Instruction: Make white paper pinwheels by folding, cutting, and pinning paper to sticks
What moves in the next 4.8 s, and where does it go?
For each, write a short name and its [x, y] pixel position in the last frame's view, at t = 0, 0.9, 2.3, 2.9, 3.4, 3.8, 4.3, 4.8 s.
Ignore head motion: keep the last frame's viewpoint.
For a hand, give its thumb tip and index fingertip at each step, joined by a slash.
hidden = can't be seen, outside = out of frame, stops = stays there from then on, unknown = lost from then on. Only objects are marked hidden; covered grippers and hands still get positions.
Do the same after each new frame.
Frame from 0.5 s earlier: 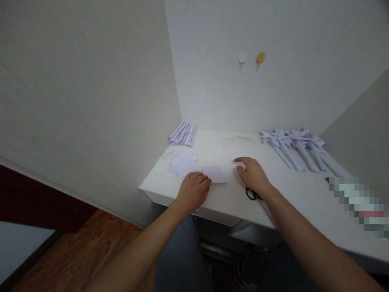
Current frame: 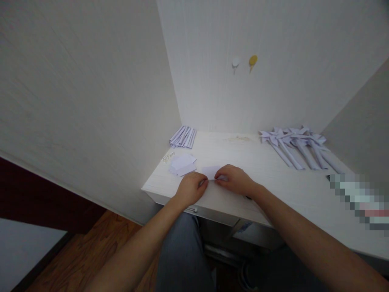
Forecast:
white paper sheet (curled): [210, 173] [213, 168] [275, 94] [281, 92] [288, 88] [292, 82] [283, 96] [299, 84]
left hand: [207, 181]/[208, 182] [208, 171]/[208, 170] [271, 92]/[267, 92] [272, 91]/[271, 95] [281, 91]/[277, 96] [270, 98]/[274, 91] [264, 101]/[274, 94] [272, 105]/[285, 88]
right hand: [217, 181]/[215, 179] [220, 169]/[217, 170] [287, 89]/[287, 86] [299, 80]/[301, 78] [300, 77]/[304, 75] [301, 86]/[311, 78] [286, 107]/[289, 97] [292, 95]/[297, 86]

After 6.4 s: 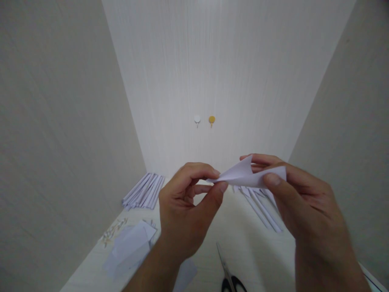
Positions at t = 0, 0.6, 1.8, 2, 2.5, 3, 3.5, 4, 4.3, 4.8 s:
white paper sheet (curled): [248, 175] [246, 177] [242, 182] [241, 183] [239, 181] [153, 234] [97, 273] [94, 274] [106, 262] [139, 223]
left hand: [227, 187]/[221, 178] [230, 190]/[224, 180] [236, 185]/[233, 184] [233, 184]/[230, 181] [232, 184]/[225, 178] [165, 229]/[161, 220] [95, 290]/[102, 258] [96, 275]/[105, 255] [101, 270]/[105, 246] [90, 257]/[100, 248]
right hand: [258, 177]/[252, 172] [256, 169]/[263, 166] [251, 176]/[265, 170] [252, 177]/[264, 173] [251, 178]/[264, 171] [171, 234]/[170, 206] [120, 272]/[130, 237] [116, 270]/[126, 250] [130, 245]/[136, 244] [159, 215]/[164, 214]

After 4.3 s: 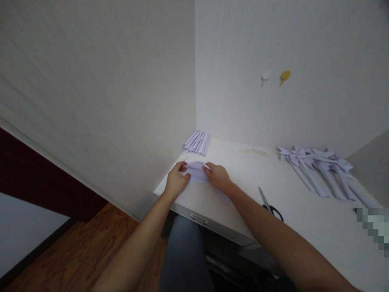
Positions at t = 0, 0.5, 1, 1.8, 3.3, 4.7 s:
white paper sheet (curled): [197, 169] [217, 153] [202, 179] [202, 179] hidden hidden
white paper sheet (flat): [231, 194] [231, 194] [218, 190] [234, 181] hidden hidden
white paper square (folded into a triangle): hidden [195, 171] [192, 163] [192, 163] [211, 178] [203, 176]
left hand: [187, 175]/[187, 164] [184, 165]/[187, 164] [180, 170]/[183, 166] [180, 166]/[181, 164] [207, 191]/[211, 184] [201, 177]/[201, 183]
right hand: [203, 168]/[203, 169] [224, 154]/[223, 156] [211, 195]/[210, 178] [226, 177]/[229, 175] [214, 175]/[215, 172] unknown

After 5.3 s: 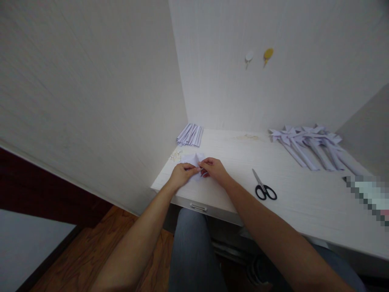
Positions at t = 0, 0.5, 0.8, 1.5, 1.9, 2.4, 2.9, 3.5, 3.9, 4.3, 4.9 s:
white paper square (folded into a triangle): [198, 164] [199, 166] [188, 161] [289, 106] [303, 95] [295, 97] [301, 100] [308, 101] stops
left hand: [200, 169]/[199, 172] [198, 168]/[197, 169] [187, 161]/[184, 162] [260, 105]/[251, 110] [287, 84]/[277, 91] [284, 90]/[278, 92] [294, 97]/[295, 99] [306, 91]/[310, 88] [305, 91]/[309, 90] [304, 91]/[309, 92] [301, 92]/[307, 94]
right hand: [197, 163]/[197, 163] [202, 163]/[203, 162] [211, 166]/[211, 163] [310, 120]/[302, 111] [319, 105]/[315, 103] [309, 104]/[306, 105] [319, 94]/[321, 92] [322, 94]/[323, 97] [320, 96]/[323, 97] [319, 96]/[323, 96] [317, 97]/[321, 97]

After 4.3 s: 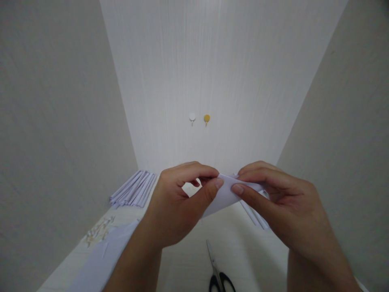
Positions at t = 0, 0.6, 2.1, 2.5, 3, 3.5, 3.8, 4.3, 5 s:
white paper square (folded into a triangle): [224, 194] [224, 194] [227, 183] [227, 183] [227, 179] [227, 176] [228, 178] [226, 180] [216, 172]
left hand: [219, 180]/[223, 182] [217, 181]/[222, 183] [213, 174]/[212, 173] [214, 177]/[214, 179] [211, 178]/[215, 179] [210, 179]/[216, 178] [211, 177]/[213, 180] [214, 181]/[217, 183] [210, 171]/[207, 172]
right hand: [234, 187]/[237, 188] [232, 187]/[235, 189] [243, 176]/[240, 181] [247, 173]/[241, 177] [253, 168]/[254, 165] [255, 167]/[256, 164] [254, 165]/[253, 163] [223, 188]/[219, 182] [222, 201]/[226, 203]

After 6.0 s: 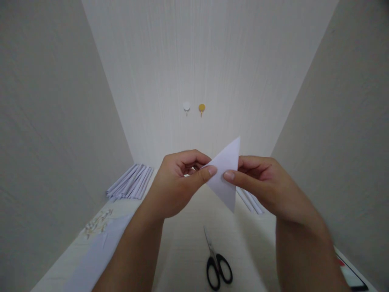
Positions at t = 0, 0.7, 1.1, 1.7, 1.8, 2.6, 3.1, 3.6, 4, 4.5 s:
white paper square (folded into a triangle): [226, 171] [214, 160] [208, 153] [200, 147] [198, 146] [222, 168] [224, 176] [223, 182] [205, 192] [198, 201]
left hand: [218, 169]/[216, 170] [208, 155]/[203, 156] [198, 147]/[192, 148] [190, 144]/[187, 145] [189, 144]/[185, 145] [217, 162]/[211, 166] [220, 168]/[214, 173] [220, 172]/[215, 177] [204, 187]/[199, 189] [196, 199]/[192, 200]
right hand: [224, 175]/[221, 177] [219, 173]/[221, 181] [218, 171]/[218, 183] [213, 176]/[216, 185] [217, 172]/[220, 181] [225, 159]/[223, 167] [231, 156]/[228, 163] [236, 154]/[235, 163] [212, 194]/[214, 202] [201, 212]/[205, 217]

